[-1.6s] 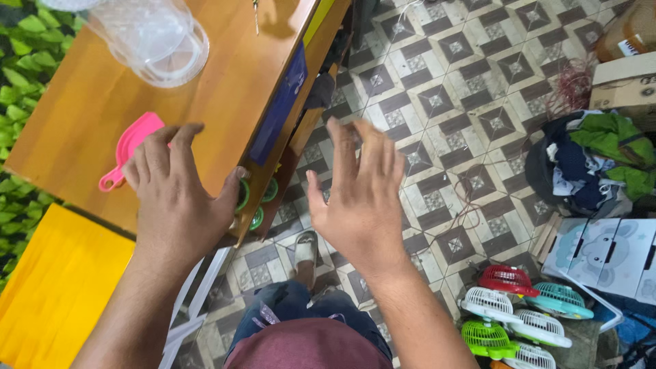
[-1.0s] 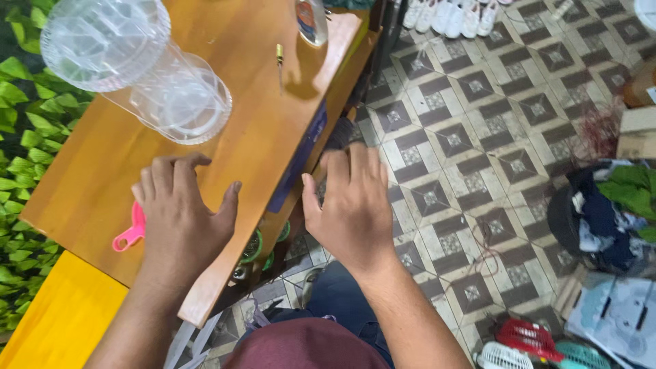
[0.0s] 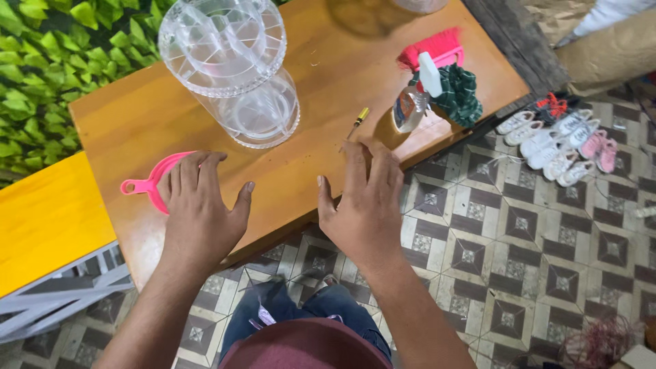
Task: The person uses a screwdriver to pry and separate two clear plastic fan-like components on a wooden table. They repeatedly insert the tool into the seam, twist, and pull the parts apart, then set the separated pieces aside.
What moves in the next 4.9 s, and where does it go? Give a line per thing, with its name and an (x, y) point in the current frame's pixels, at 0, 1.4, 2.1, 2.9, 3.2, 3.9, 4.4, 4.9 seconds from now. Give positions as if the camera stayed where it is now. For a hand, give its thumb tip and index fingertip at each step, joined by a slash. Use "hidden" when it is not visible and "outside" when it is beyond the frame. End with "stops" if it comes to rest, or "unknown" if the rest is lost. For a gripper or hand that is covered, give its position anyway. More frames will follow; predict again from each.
clear plastic tiered round rack: (236, 67) (234, 58) (227, 61) (224, 53) (224, 54) (226, 56) (232, 61) (228, 56)
left hand: (248, 188)/(220, 156) (187, 93)/(199, 104) (183, 117)/(198, 119) (181, 114)/(197, 117) (199, 121)/(210, 121) (220, 125)/(230, 126) (233, 127)/(243, 134) (238, 125)/(248, 130)
right hand: (325, 184)/(347, 150) (290, 59)/(283, 74) (288, 72)/(278, 76) (266, 91)/(265, 83) (277, 86)/(277, 77) (286, 69)/(291, 63) (298, 69)/(299, 66) (289, 47)/(292, 52)

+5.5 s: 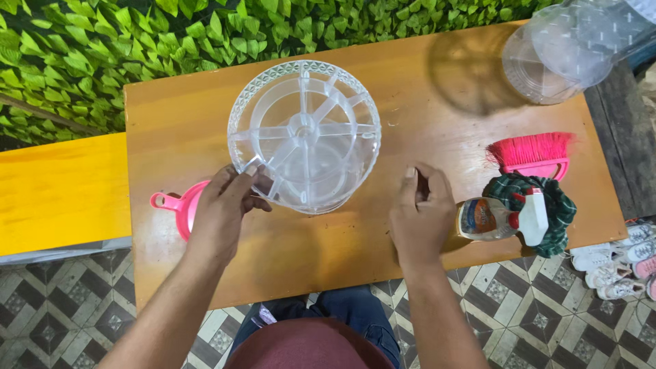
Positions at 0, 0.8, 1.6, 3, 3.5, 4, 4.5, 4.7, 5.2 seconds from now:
yellow and black screwdriver: hidden (388, 210) hidden (389, 213) (376, 217) (381, 207) (375, 207) (376, 203) (388, 197)
left hand: (250, 170)/(263, 170) (255, 181)/(276, 187) (239, 181)/(211, 153) (294, 223)/(287, 204) (293, 225)/(291, 204) (296, 217)/(288, 202) (294, 216)/(288, 203) stops
right hand: (411, 173)/(411, 165) (391, 223)/(395, 216) (402, 213)/(387, 157) (335, 240)/(343, 230) (335, 243)/(343, 230) (340, 241)/(341, 227) (342, 237)/(341, 221) (341, 237)/(341, 223) (336, 234)/(337, 226)

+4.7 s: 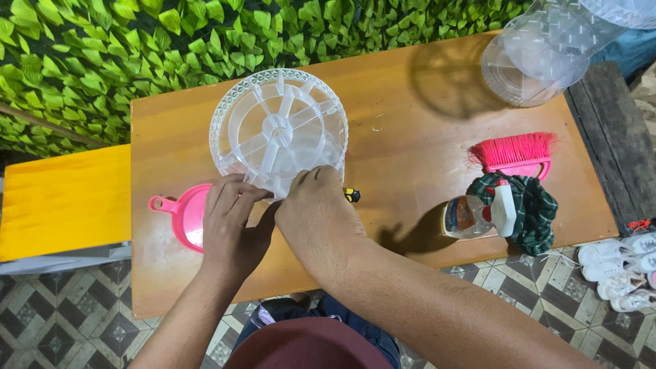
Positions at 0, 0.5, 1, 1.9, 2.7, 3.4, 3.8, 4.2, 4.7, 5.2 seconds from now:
clear plastic tiered round rack: (279, 135) (279, 135) (270, 135) (273, 132) (268, 135) (266, 138) (267, 136) (269, 133) (267, 146) (255, 149)
yellow and black screwdriver: (350, 195) (361, 189) hidden hidden (346, 152) (341, 154) (348, 152) (343, 156) (353, 163) (328, 173)
left hand: (276, 207)/(266, 194) (276, 211)/(266, 198) (234, 198)/(229, 182) (227, 181)/(247, 185) (255, 193)/(260, 180) (261, 202)/(262, 196) (268, 211)/(261, 185) (272, 204)/(263, 185) (279, 208)/(277, 206) (272, 204)/(272, 201)
right hand: (316, 226)/(316, 214) (311, 223)/(313, 217) (295, 195)/(286, 169) (256, 207)/(271, 200) (333, 147)/(340, 135) (331, 147)/(330, 127) (332, 149)/(337, 133) (329, 151)/(329, 141) (331, 156)/(329, 153) (327, 187)/(330, 162)

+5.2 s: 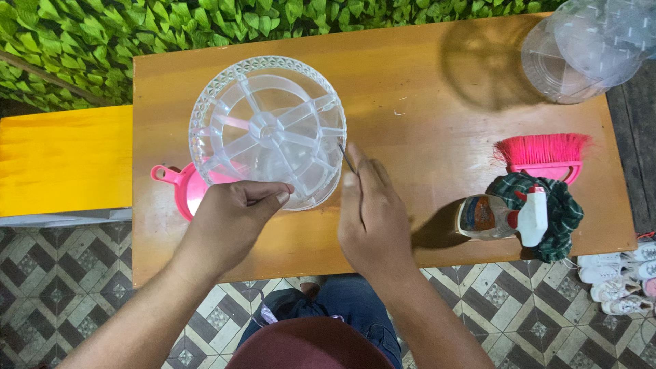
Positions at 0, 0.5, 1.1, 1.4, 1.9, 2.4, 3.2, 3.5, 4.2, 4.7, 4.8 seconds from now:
clear plastic tiered round rack: (270, 131) (263, 131) (253, 129) (248, 131) stops
yellow and black screwdriver: (350, 164) (331, 198) (328, 185) (323, 158) (319, 146) (322, 156) hidden hidden hidden hidden hidden
left hand: (285, 194)/(285, 190) (266, 195)/(295, 163) (300, 155)/(308, 143) (304, 132)/(303, 127) (308, 130)/(309, 124) (305, 125)/(303, 121) (291, 127)/(301, 121) (281, 123)/(301, 117) (282, 125)/(301, 119) (292, 127)/(303, 118) (300, 131)/(303, 117)
right hand: (349, 180)/(353, 151) (337, 218)/(340, 193) (350, 231)/(344, 195) (335, 207)/(336, 191) (320, 196)/(323, 182) (314, 193)/(323, 152) (316, 175)/(320, 146) (315, 186)/(319, 142) (311, 190)/(317, 129) (304, 180)/(319, 132) (303, 184)/(317, 146)

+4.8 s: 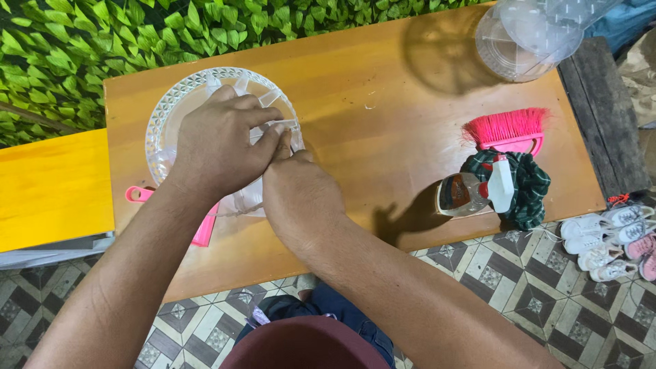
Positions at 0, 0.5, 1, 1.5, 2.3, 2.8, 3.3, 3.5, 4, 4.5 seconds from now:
yellow and black screwdriver: hidden hidden (361, 174) (357, 181) (359, 178) (392, 186) (404, 191) stops
spray bottle with white trigger: (474, 193) (474, 193) (474, 193) (474, 193) (474, 193) (474, 193) (474, 193) (469, 197) (467, 169) (467, 169)
left hand: (275, 132)/(277, 119) (276, 140)/(277, 125) (288, 133)/(272, 130) (278, 144)/(275, 124) (284, 148)/(276, 140) (271, 159)/(270, 145) (363, 241)/(358, 224) (370, 245)/(365, 224) (392, 237)/(391, 220) (383, 244)/(389, 223)
right hand: (284, 183)/(293, 146) (318, 178)/(310, 131) (359, 183)/(360, 171) (353, 200)/(360, 186) (365, 201)/(365, 181) (386, 197)/(400, 182) (427, 235)/(448, 233) (435, 218)/(464, 217) (430, 223)/(442, 221) (475, 200)/(480, 203)

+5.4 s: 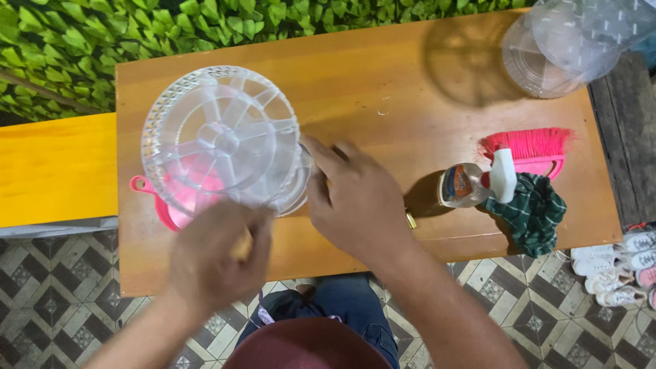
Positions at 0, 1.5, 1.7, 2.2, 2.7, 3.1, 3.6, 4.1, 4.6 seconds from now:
left hand: (267, 218)/(268, 212) (267, 145)/(292, 118) (264, 137)/(293, 115) (264, 137)/(292, 119) (255, 132)/(295, 118) (247, 136)/(295, 120) (277, 144)/(296, 122) (263, 197)/(244, 146) (160, 166)/(147, 135)
right hand: (321, 173)/(314, 143) (303, 161)/(308, 142) (306, 165)/(310, 141) (306, 166)/(311, 146) (305, 163)/(309, 137) (306, 165)/(314, 140) (313, 139)/(328, 135) (317, 136)/(319, 111) (303, 160)/(308, 128)

